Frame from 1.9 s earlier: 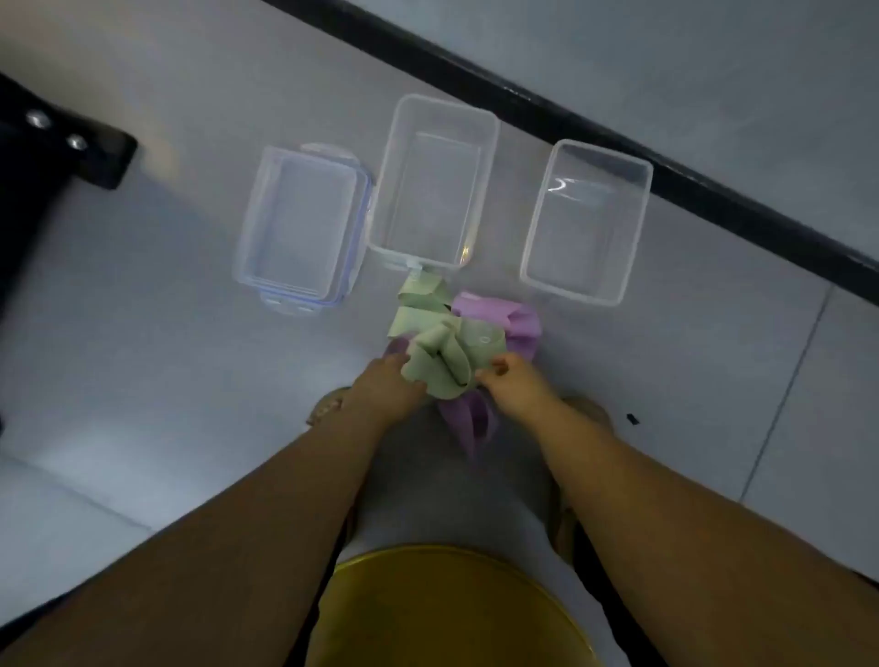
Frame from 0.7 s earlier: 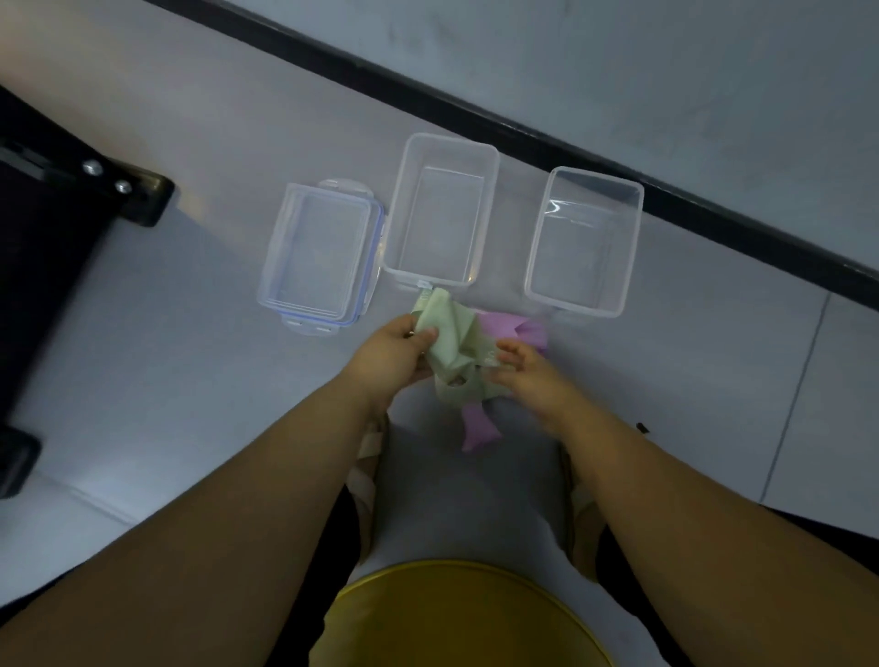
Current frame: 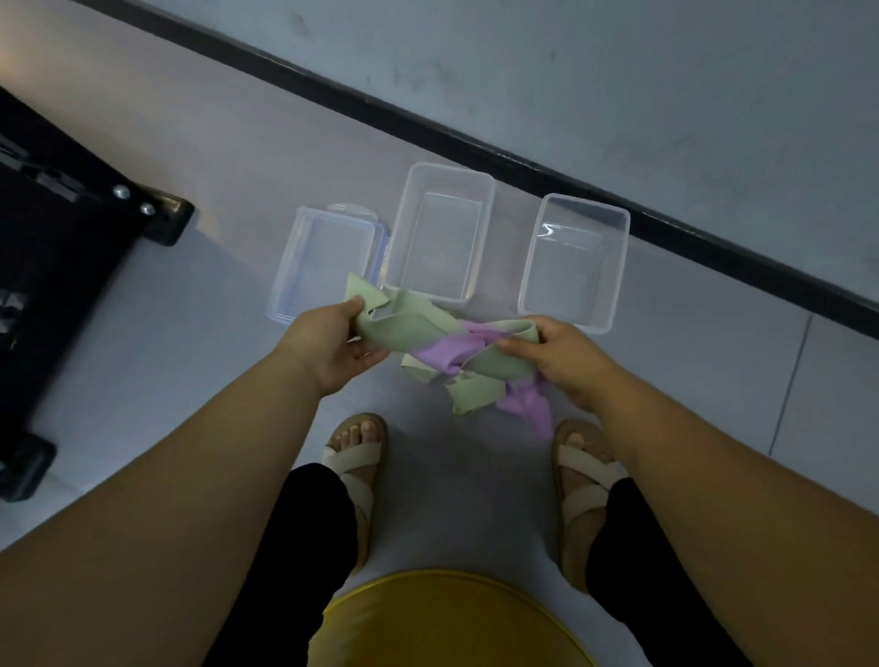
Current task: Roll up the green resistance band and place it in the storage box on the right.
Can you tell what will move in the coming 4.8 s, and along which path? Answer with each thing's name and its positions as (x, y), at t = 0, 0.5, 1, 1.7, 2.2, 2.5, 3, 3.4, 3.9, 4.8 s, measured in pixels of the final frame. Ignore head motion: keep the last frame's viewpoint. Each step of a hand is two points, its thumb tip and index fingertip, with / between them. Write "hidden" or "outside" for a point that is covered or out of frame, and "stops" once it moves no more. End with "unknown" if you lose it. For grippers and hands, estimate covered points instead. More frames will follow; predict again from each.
green resistance band: (419, 325) (560, 296) (542, 270) (405, 367) (392, 281) (603, 246) (544, 208) (604, 170) (581, 221) (607, 199)
purple resistance band: (467, 352) (515, 289) (470, 274) (487, 293) (453, 260) (508, 267) (490, 235) (491, 234) (539, 272) (397, 239)
left hand: (365, 301)/(379, 307) (380, 286)/(395, 258) (471, 247)/(467, 261) (500, 252)/(475, 264) (395, 173)/(403, 184) (467, 247)/(467, 244) (410, 212)/(424, 210) (394, 217)/(389, 255) (561, 264)/(540, 215) (335, 193)/(354, 195)
right hand: (496, 341)/(495, 333) (549, 273)/(541, 238) (544, 241)/(532, 204) (509, 181)/(495, 231) (511, 223)/(486, 229) (561, 202)/(566, 205) (597, 183)/(595, 198) (686, 144)/(681, 162) (604, 147)/(591, 174) (670, 145)/(669, 137)

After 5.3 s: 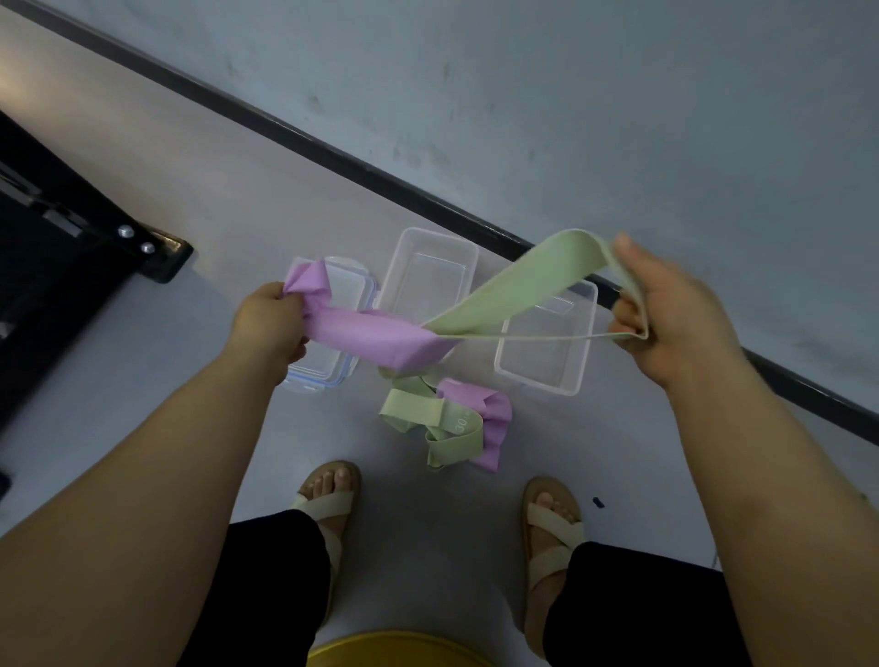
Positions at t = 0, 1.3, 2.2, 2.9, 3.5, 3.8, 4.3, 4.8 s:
green resistance band: (536, 279) (629, 310) (522, 347) hidden hidden hidden outside hidden
purple resistance band: (360, 327) (355, 376) (389, 457) stops
left hand: (298, 300)/(313, 301) (370, 377)/(356, 395) (476, 329)/(497, 266) unknown
right hand: (610, 238)/(619, 268) (633, 266)/(618, 268) (532, 303)/(507, 285) unknown

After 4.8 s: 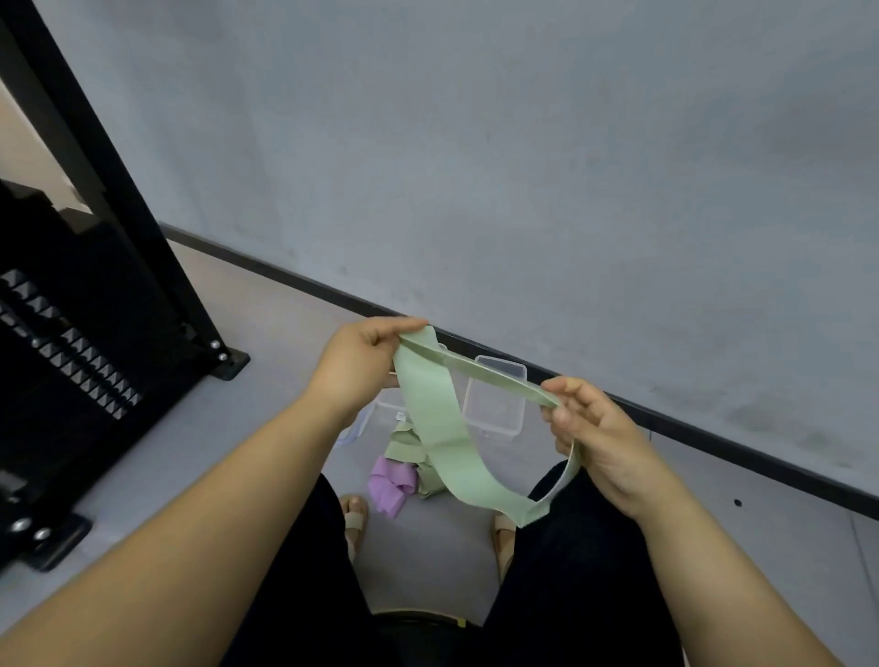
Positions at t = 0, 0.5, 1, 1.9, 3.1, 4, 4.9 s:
green resistance band: (450, 426) (465, 410) (463, 369) (466, 358) (461, 374) (459, 368) (448, 360)
left hand: (391, 339)/(428, 328) (446, 322)/(450, 299) (469, 292)/(476, 285) (449, 257)/(477, 244) (466, 291)/(473, 277) (464, 300)/(478, 279) (470, 301)/(474, 277)
right hand: (542, 415)/(536, 388) (489, 487)/(490, 461) (483, 281)/(483, 271) (491, 261)/(480, 247) (478, 274)/(466, 283) (472, 295)/(473, 283) (485, 277)/(468, 275)

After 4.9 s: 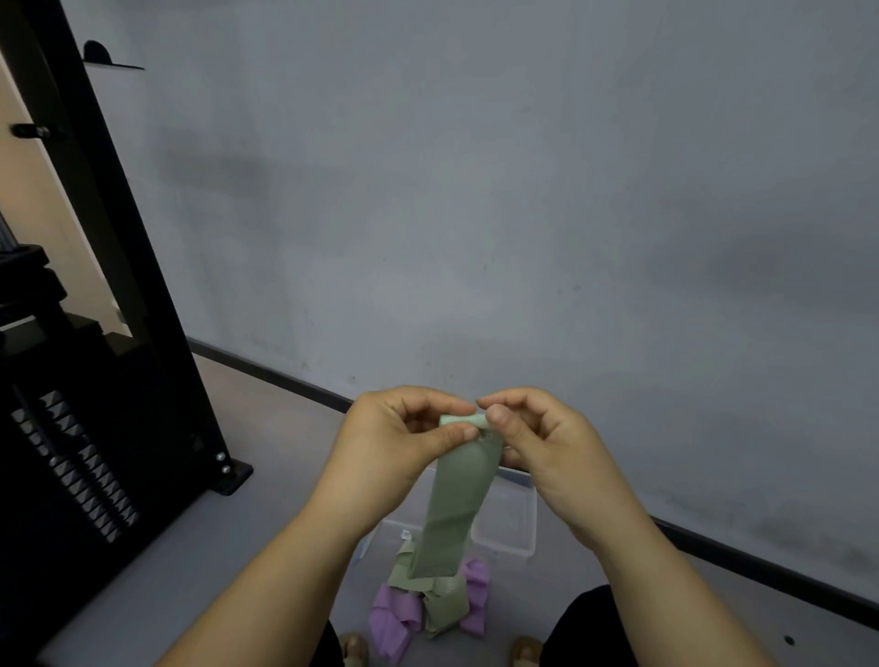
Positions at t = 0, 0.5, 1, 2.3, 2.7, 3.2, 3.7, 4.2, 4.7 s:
green resistance band: (460, 488) (474, 510) (471, 506) (459, 492) (472, 507) (441, 497) (447, 512) (449, 520) (457, 512)
left hand: (477, 431)/(480, 413) (483, 432)/(477, 401) (472, 434)/(477, 414) (468, 440)/(466, 417) (468, 446)/(464, 410) (463, 440)/(467, 441) (480, 468)/(496, 466) (495, 484)/(497, 480) (497, 464)/(501, 468)
right hand: (490, 414)/(475, 409) (484, 424)/(479, 416) (482, 434)/(475, 416) (478, 441)/(480, 412) (482, 439)/(481, 421) (469, 502)/(457, 424) (478, 541)/(431, 442) (485, 547)/(455, 459) (497, 528)/(453, 444)

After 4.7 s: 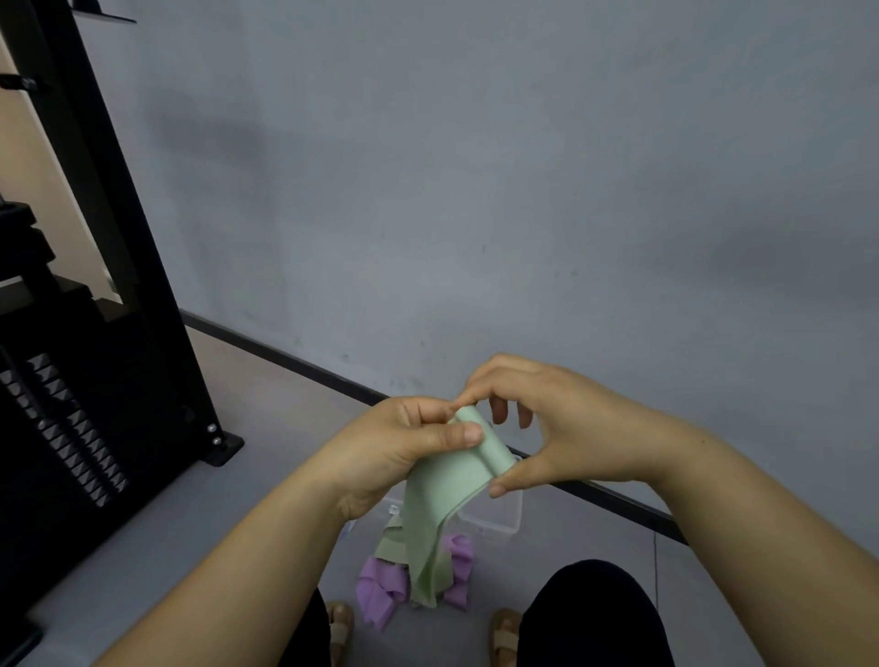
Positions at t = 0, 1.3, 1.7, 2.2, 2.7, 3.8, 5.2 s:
green resistance band: (446, 479) (476, 484) (441, 499) (464, 469) (461, 456) (484, 429) (479, 427)
left hand: (488, 434)/(492, 439) (507, 439)/(497, 470) (495, 431)/(500, 454) (501, 428)/(496, 452) (499, 408)/(494, 430) (474, 379)/(472, 347) (463, 395)/(464, 344)
right hand: (485, 495)/(445, 413) (497, 500)/(456, 419) (499, 499)/(447, 411) (498, 496)/(446, 400) (485, 477)/(450, 376) (484, 367)/(482, 341) (491, 371)/(480, 356)

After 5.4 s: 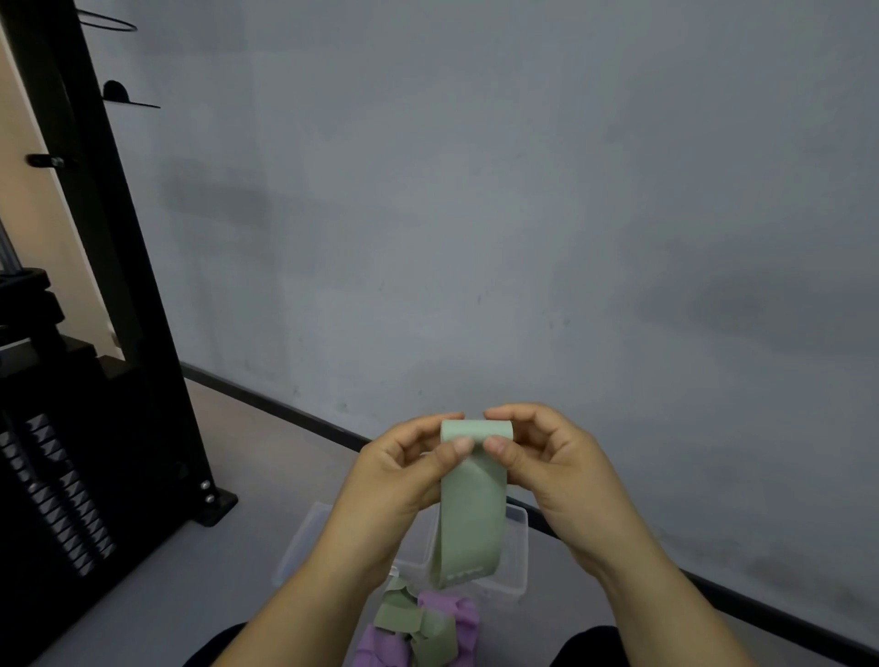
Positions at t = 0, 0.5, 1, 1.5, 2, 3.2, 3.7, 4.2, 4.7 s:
green resistance band: (474, 495) (469, 495) (468, 494) (461, 497) (461, 496) (437, 557) (448, 595) (450, 578) (469, 513)
left hand: (470, 452)/(469, 416) (465, 462)/(464, 422) (466, 462)/(461, 424) (466, 463)/(460, 432) (465, 463)/(469, 446) (470, 530)/(495, 516) (479, 554)/(492, 561) (479, 540)/(482, 547) (478, 486)/(468, 466)
right hand: (486, 443)/(480, 420) (482, 447)/(479, 408) (481, 453)/(481, 429) (468, 467)/(472, 435) (468, 475)/(476, 443) (474, 606)/(422, 495) (477, 626)/(451, 533) (477, 601)/(433, 509) (491, 477)/(466, 470)

